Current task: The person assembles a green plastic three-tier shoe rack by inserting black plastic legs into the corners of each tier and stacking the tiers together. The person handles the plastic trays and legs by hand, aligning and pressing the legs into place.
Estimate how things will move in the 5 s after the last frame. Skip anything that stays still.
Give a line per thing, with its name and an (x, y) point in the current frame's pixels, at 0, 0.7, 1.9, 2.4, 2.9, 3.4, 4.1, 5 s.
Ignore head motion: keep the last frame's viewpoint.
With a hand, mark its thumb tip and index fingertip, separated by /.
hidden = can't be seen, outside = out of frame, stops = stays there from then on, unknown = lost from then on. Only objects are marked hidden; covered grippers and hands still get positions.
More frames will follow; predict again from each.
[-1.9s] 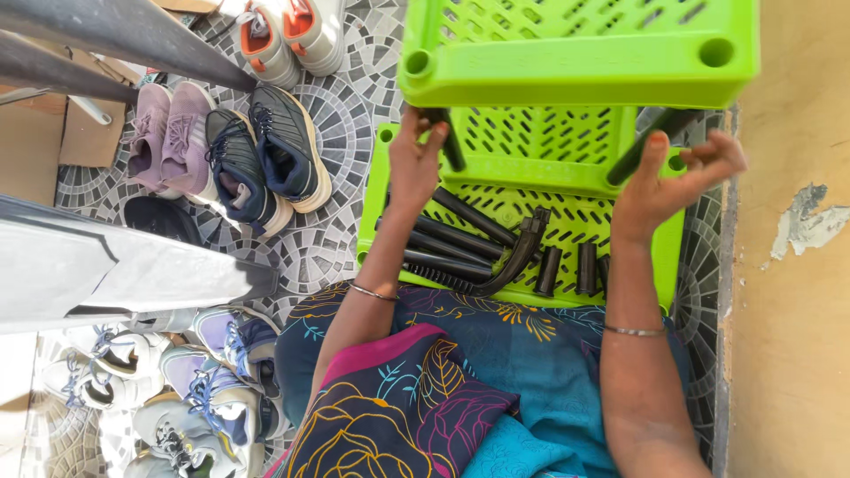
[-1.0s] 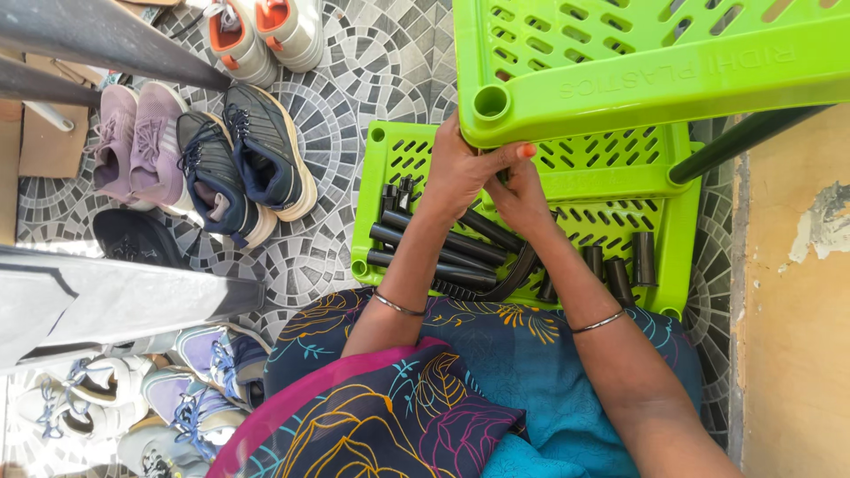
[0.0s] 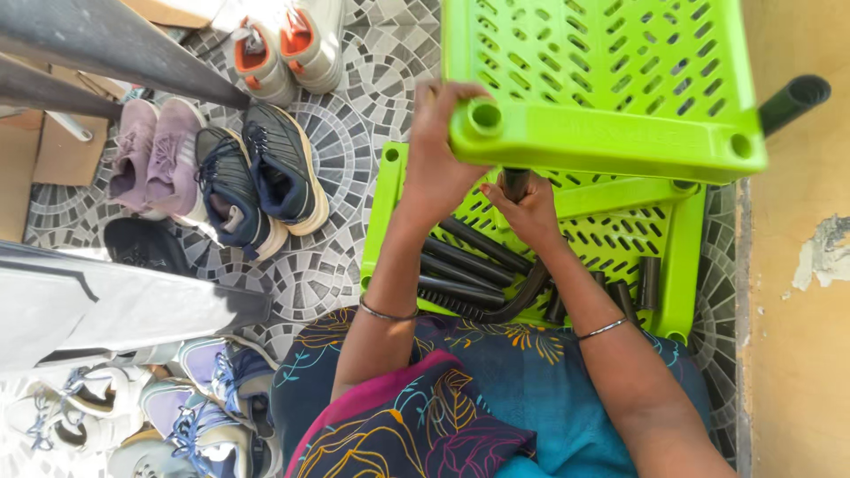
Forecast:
green perforated plastic tray: (598, 60) (621, 37) (586, 23) (616, 34) (580, 27) outside outside outside
green tray with black legs: (598, 186) (597, 175) (517, 70) (529, 107) (499, 117) (504, 126) (531, 130) (540, 117)
long black plastic leg: (514, 186) (530, 185) hidden hidden (301, 56) (294, 130) (312, 161) (318, 138)
left hand: (500, 138)/(473, 80) (500, 141)/(467, 106) (610, 210)/(568, 145) (399, 106)/(391, 104) (297, 1)/(298, 6) (289, 64)/(287, 71) (333, 123)/(252, 77) (374, 25)/(325, 5)
right hand: (482, 191)/(507, 205) (505, 175)/(516, 165) (656, 155)/(649, 125) (694, 149)/(670, 93) (836, 125)/(780, 92) (756, 123)/(725, 76) (323, 173)/(332, 162) (309, 111)/(326, 114)

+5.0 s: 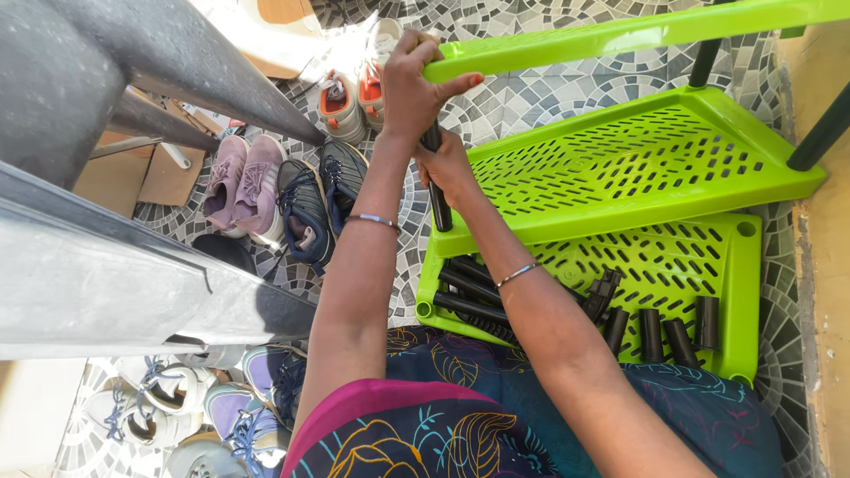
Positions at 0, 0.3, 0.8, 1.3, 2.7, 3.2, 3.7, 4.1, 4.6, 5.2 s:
green perforated plastic tray: (637, 32) (628, 17) (631, 11) (606, 15) (730, 254) (707, 226) (682, 289) (618, 247) (613, 225) (620, 212)
green tray with black legs: (618, 166) (625, 149) (625, 145) (576, 158) (564, 203) (514, 145) (464, 130) (415, 133) stops
long black plastic leg: (434, 173) (432, 141) (437, 128) (442, 175) (407, 234) (419, 203) (345, 172) (222, 225) (392, 176) (320, 222)
left hand: (480, 81)/(437, 64) (478, 42)/(433, 34) (479, 40)/(447, 23) outside (504, 336)/(480, 317) (445, 209)/(431, 198) (375, 176)/(374, 179) (277, 187)/(285, 194) (415, 198)/(395, 213) (349, 212)/(339, 211)
right hand: (405, 150)/(418, 153) (409, 128)/(422, 126) (416, 127)/(426, 123) (412, 192)/(423, 187) outside/(830, 186) (801, 246)/(841, 194) outside (737, 270)/(735, 223) (720, 228)/(707, 195) (714, 231)/(703, 200)

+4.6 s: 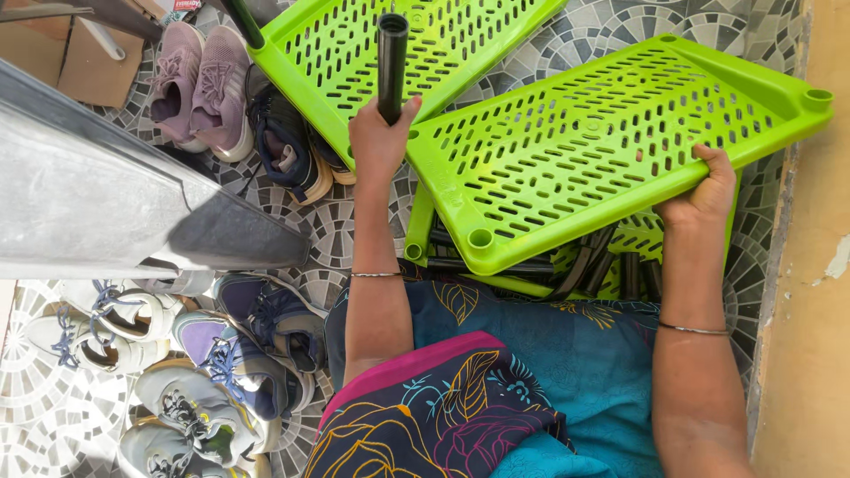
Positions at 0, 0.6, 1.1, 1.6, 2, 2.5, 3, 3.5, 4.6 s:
green perforated plastic tray: (604, 143) (614, 128) (611, 106) (577, 41) (599, 65) stops
green tray with black legs: (405, 46) (405, 46) outside (398, 13) (403, 22) (406, 36) stops
long black plastic leg: (390, 73) (303, 130) (355, 84) (346, 104) (360, 103) (429, 85) (599, 171) (652, 207) (560, 93)
short black plastic tube: (630, 275) (630, 275) (630, 275) (630, 275) (630, 275) (630, 275) (653, 248) (677, 219) (639, 85)
short black plastic tube: (652, 279) (652, 279) (652, 279) (652, 279) (652, 279) (652, 279) (665, 267) (678, 255) hidden
short black plastic tube: (677, 247) (677, 247) (677, 247) (677, 247) (677, 247) (677, 247) (669, 241) (692, 196) hidden
left hand: (411, 104)/(388, 121) (333, 123)/(321, 123) (351, 56)/(363, 47) (333, 76)/(344, 61) (347, 79)/(360, 73) (452, 89)/(432, 80) (602, 182)/(589, 175) (629, 243)/(612, 227) (573, 137)/(559, 144)
right hand: (702, 148)/(693, 118) (697, 149)/(690, 122) (670, 142)/(664, 127) (610, 86)/(594, 88) (669, 162)/(669, 150) (653, 257)/(693, 224) (648, 259)/(686, 215) (659, 212)/(694, 176) (668, 68)/(676, 56)

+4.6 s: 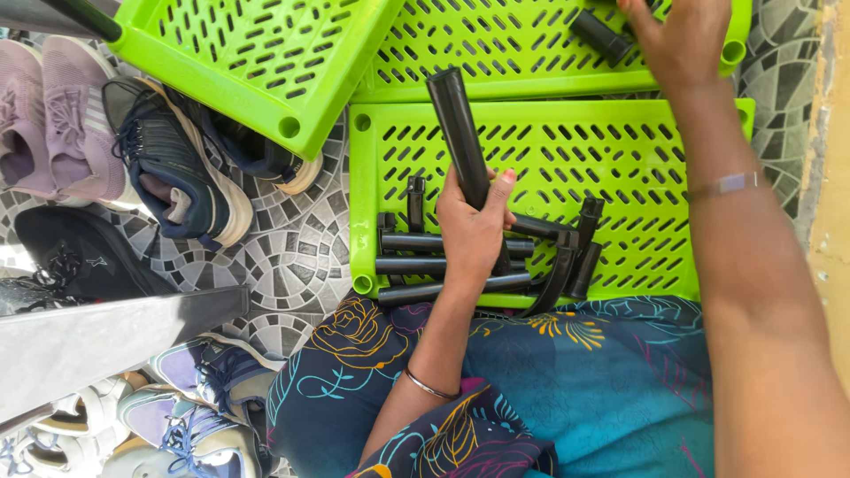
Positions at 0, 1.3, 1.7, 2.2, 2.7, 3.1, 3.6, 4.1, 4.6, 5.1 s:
green tray with black legs: (259, 46) (259, 46) (259, 46) (259, 46) (259, 46) (259, 46) (259, 46) (259, 46) outside outside
long black plastic leg: (467, 153) (458, 166) (474, 144) (537, 147) (592, 136) (523, 167) (341, 69) (284, 5) hidden hidden
short black plastic tube: (584, 270) (533, 49) (538, 58) stops
left hand: (508, 173)/(493, 178) (493, 168)/(476, 162) (507, 167)/(484, 155) (536, 181)/(520, 163) (529, 195)/(507, 175) (539, 183)/(523, 160) (444, 160)/(412, 149) (383, 162)/(349, 161) (315, 130)/(254, 155) (280, 132)/(265, 148)
right hand: (629, 27)/(639, 6) (535, 70)/(548, 38) (576, 143)/(587, 132) (552, 216)/(557, 188) (616, 200)/(631, 170) (565, 232)/(563, 196) (406, 119)/(408, 75) (561, 169)/(578, 132) (642, 210)/(665, 186) (641, 195)/(659, 173)

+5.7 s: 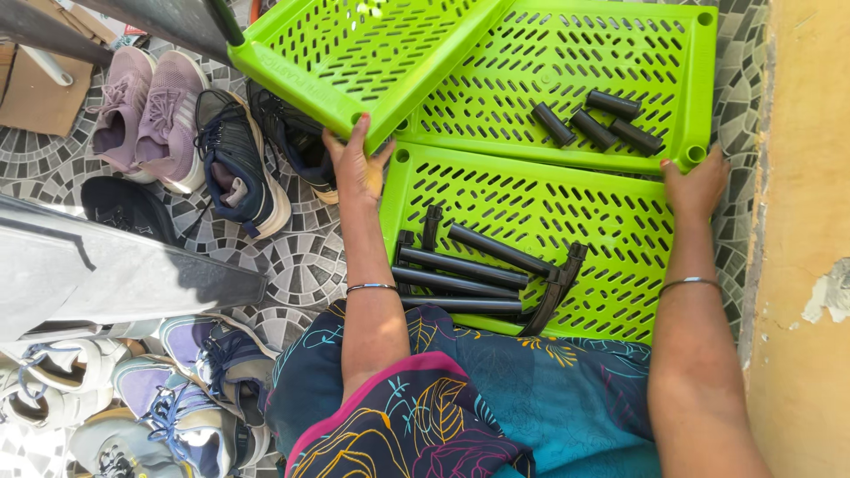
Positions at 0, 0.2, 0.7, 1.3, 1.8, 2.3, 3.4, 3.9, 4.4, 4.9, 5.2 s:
green perforated plastic tray: (551, 80) (547, 81) (550, 82) (553, 81) (543, 173) (536, 233) (523, 187) stops
green tray with black legs: (372, 40) (363, 34) (386, 30) stops
short black plastic tube: (614, 105) (614, 105) (614, 105) (614, 105) (614, 105) (614, 105) (614, 105) (614, 105) (499, 40) (501, 61) (537, 48)
left hand: (366, 124)/(334, 113) (342, 110)/(341, 94) (407, 128)/(372, 104) (394, 111)/(385, 95) (389, 206)/(384, 196) (382, 280)/(376, 257) (382, 225)/(378, 201) (427, 213)/(397, 156) (467, 229)/(465, 164) (463, 225)/(463, 170) (466, 232)/(471, 171)
right hand: (666, 164)/(718, 144) (658, 155)/(685, 148) (667, 140)/(691, 140) (695, 149)/(715, 148) (684, 247)/(705, 245) (672, 313)/(696, 313) (649, 274)/(669, 258) (643, 184)/(666, 160) (513, 67)/(519, 49) (515, 71)/(518, 53) (537, 76)/(549, 50)

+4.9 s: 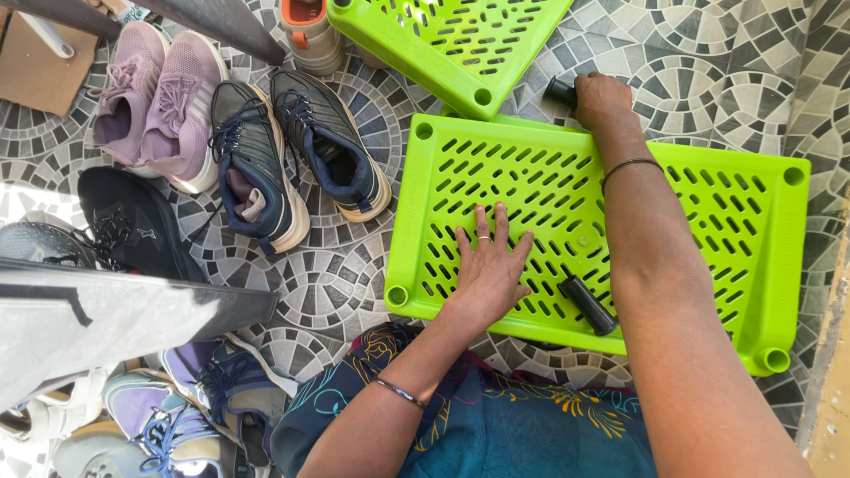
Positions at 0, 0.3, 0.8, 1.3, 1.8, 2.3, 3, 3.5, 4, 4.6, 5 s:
green perforated plastic tray: (588, 239) (588, 239) (588, 239) (588, 239) (574, 222) (579, 224) (586, 250) stops
green tray with black legs: (452, 33) (452, 33) (452, 33) (452, 33) (452, 33) (452, 33) (474, 5) (505, 4) (595, 93) (602, 299) (595, 277)
short black plastic tube: (564, 93) (629, 94) (694, 294) (683, 305) (683, 305) (683, 305) (683, 305) (683, 305) (683, 305) hidden hidden
left hand: (524, 295)/(529, 231) (527, 303)/(539, 234) (544, 311)/(554, 252) (524, 301)/(519, 247) (416, 256)/(389, 238) (424, 226)/(399, 202) (427, 28)/(423, 31) (462, 52)/(450, 30) (382, 181)/(392, 154) (367, 273)/(381, 245) (388, 216)/(388, 198)
right hand: (580, 105)/(585, 85) (628, 129)/(647, 99) (730, 329)/(724, 301) (751, 327)/(808, 320) (725, 311)/(786, 297) (753, 313)/(823, 303) (599, 58)/(596, 53) (598, 26)/(580, 31) (784, 99)/(759, 89) (811, 382)/(830, 355) (768, 387)/(792, 366)

